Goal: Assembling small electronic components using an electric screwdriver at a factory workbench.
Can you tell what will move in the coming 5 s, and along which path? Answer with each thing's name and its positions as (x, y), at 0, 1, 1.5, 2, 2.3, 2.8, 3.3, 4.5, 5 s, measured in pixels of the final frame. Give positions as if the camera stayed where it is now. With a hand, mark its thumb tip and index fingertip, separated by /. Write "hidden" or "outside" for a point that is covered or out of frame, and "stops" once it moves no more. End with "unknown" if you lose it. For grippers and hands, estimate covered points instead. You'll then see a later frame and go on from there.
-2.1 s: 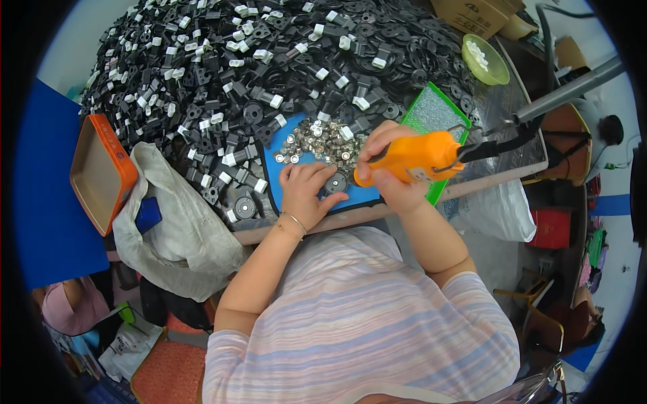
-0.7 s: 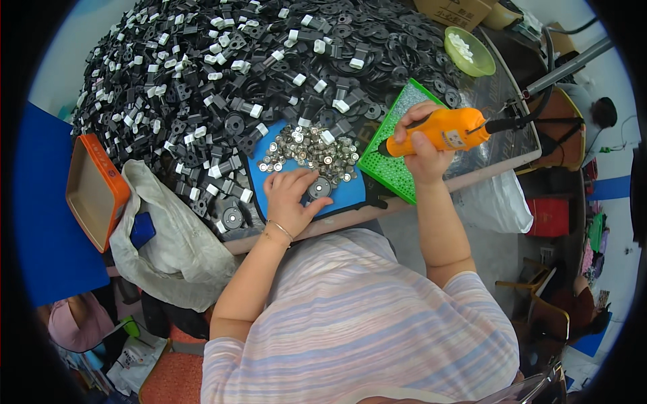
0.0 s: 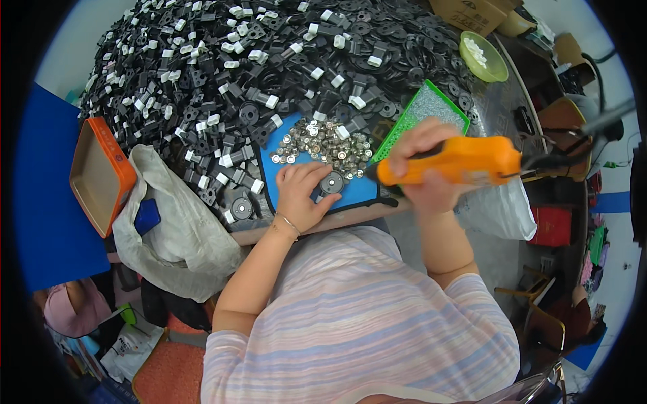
orange electric screwdriver: (450, 164) (382, 179) (458, 143) (468, 149) (472, 151) (502, 163) (504, 151) (505, 143) (517, 146)
orange rectangular tin: (101, 177) (101, 177) (101, 177) (101, 177) (101, 177) (99, 177) (134, 64) (306, 12) (302, 18)
assembled black part with round disc: (331, 183) (332, 186) (270, 212) (178, 176) (107, 166) (100, 204) (95, 80) outside outside
assembled black part with round disc: (241, 208) (241, 208) (205, 197) (174, 187) (108, 173) (104, 217) (81, 108) (340, 8) (340, 8)
left hand: (335, 197)/(330, 169) (341, 197)/(333, 169) (277, 225)/(263, 201) (183, 184)/(162, 167) (118, 165)/(98, 163) (131, 167)/(126, 166) (154, 158)/(148, 148) (242, 64)/(253, 24) (269, 175)/(266, 145)
right hand: (422, 175)/(419, 141) (364, 210)/(347, 178) (471, 149)/(457, 118) (480, 148)/(470, 119) (483, 150)/(474, 120) (500, 164)/(496, 136) (483, 146)/(489, 129) (480, 137)/(490, 119) (502, 133)/(516, 123)

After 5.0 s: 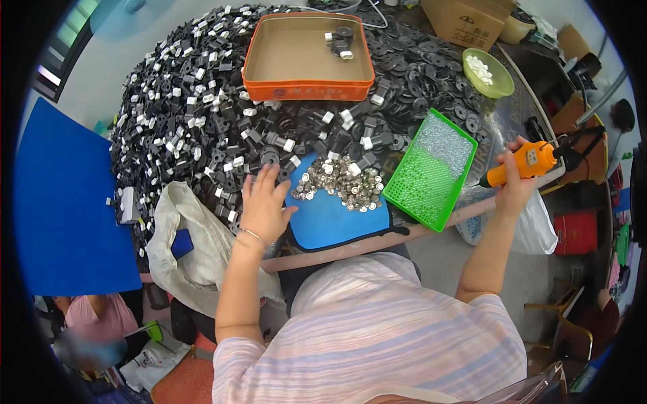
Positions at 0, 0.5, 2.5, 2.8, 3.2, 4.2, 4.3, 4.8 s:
orange electric screwdriver: (520, 165) (501, 164) stops
black bracket with white tip: (274, 215) (276, 215) (327, 224) stops
black bracket with white tip: hidden hidden (289, 170) (289, 170) (290, 168) (315, 195) (313, 194) (306, 194)
left hand: (291, 209)/(287, 182) (276, 225)/(271, 204) (316, 233)/(303, 216) (319, 235)/(306, 215) (289, 184)/(297, 173) (318, 203)/(309, 186) (314, 202)/(306, 186) (297, 207)/(295, 199)
right hand: (506, 152)/(520, 140) (456, 177)/(497, 173) (317, 195)/(302, 190) (330, 192)/(324, 187) (355, 189)/(347, 184) (329, 178)/(332, 176) (330, 184)/(330, 181) (316, 194)/(320, 190)

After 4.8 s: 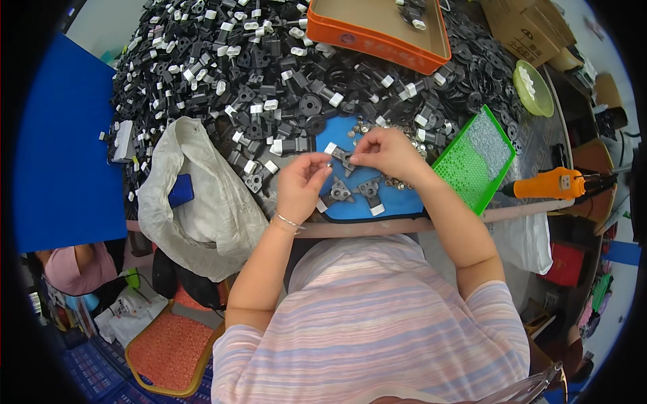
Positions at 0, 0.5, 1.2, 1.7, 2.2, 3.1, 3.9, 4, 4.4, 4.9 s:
black bracket with white tip: (290, 145) (290, 145) (290, 145) (290, 145) (290, 145) (290, 145) (290, 144) (305, 158) (317, 173) (317, 170)
left hand: (329, 169)/(328, 160) (327, 184)/(328, 176) (330, 183)/(319, 166) (329, 185)/(321, 170) (338, 199)/(342, 188) (332, 206)/(330, 189) (288, 157)/(285, 147) (299, 166)/(297, 160) (312, 184)/(306, 174) (317, 188)/(310, 170)
right hand: (353, 159)/(357, 155) (349, 157)/(355, 151) (343, 190)/(341, 180) (341, 190)/(339, 181) (378, 193)/(378, 188) (373, 192)/(378, 184) (374, 136)/(370, 127) (358, 136)/(355, 131) (363, 146)/(359, 143) (336, 159)/(336, 155)

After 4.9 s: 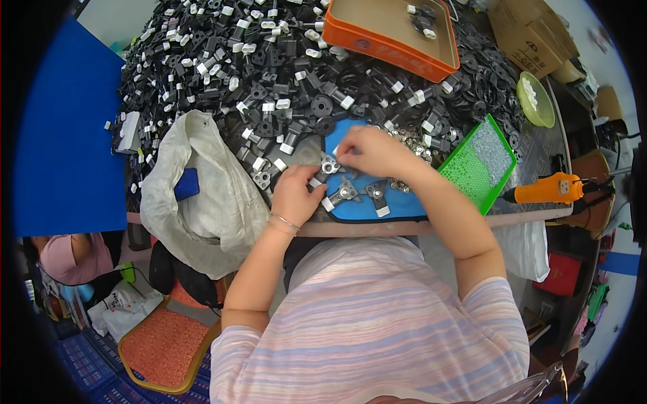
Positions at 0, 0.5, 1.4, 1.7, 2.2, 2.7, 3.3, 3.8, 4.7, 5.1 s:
black round disc: hidden hidden (443, 125) (371, 180) (325, 180) (330, 172) (334, 170) (329, 171) stops
black round disc: hidden hidden hidden hidden hidden hidden hidden hidden (461, 122) (449, 132)
left hand: (324, 188)/(317, 171) (327, 189)/(320, 173) (318, 187)/(308, 168) (342, 204)/(334, 188) (334, 194)/(320, 170) (345, 184)/(326, 160) (341, 182)/(328, 160) (338, 182)/(325, 162) (337, 182)/(324, 164) (332, 179)/(324, 158)
right hand: (344, 160)/(344, 156) (333, 166)/(332, 161) (441, 132)/(450, 125) (397, 180)/(388, 176) (364, 176)/(355, 170) (388, 163)/(387, 151) (449, 144)/(455, 129) (438, 137)/(444, 116) (459, 123)/(459, 115) (446, 133)/(445, 125)

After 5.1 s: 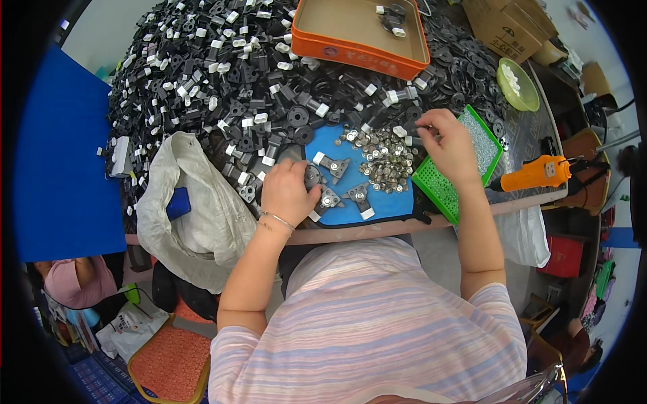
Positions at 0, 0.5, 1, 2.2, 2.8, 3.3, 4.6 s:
black round disc: (426, 128) (364, 166) (356, 155) (337, 164) stops
left hand: (315, 187)/(306, 167) (313, 185)/(308, 162) (309, 185)/(306, 160) (312, 192)/(305, 164) (308, 193)/(297, 165) (307, 195)/(296, 169) (326, 195)/(309, 171)
right hand: (422, 129)/(421, 122) (377, 173)/(375, 166) (357, 171)/(364, 165) (338, 182)/(335, 151) stops

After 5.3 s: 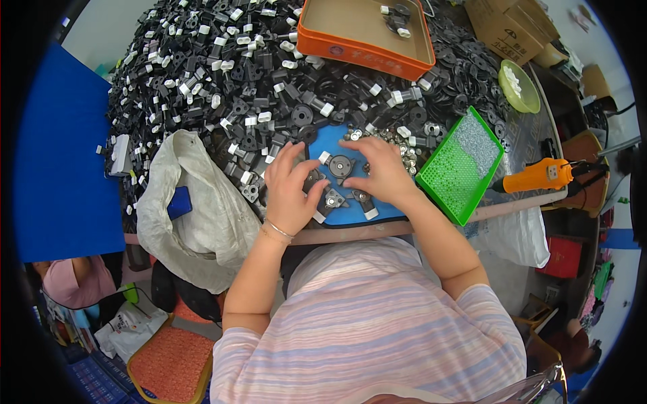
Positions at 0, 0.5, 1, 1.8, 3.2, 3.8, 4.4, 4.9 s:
black round disc: (311, 179) (310, 177) (313, 174) (313, 179) (344, 137) (313, 176) stops
left hand: (324, 184)/(314, 163) (309, 198)/(296, 184) (307, 197)/(299, 186) (305, 196)/(298, 184) (310, 198)/(299, 188) (315, 194)/(299, 165) (323, 188)/(307, 171) (323, 187)/(307, 171)
right hand: (348, 183)/(347, 147) (327, 188)/(316, 160) (326, 187)/(308, 163) (326, 193)/(313, 168) (361, 128)/(325, 141) (326, 190)/(318, 162) (360, 181)/(357, 154) (370, 170)/(369, 147)

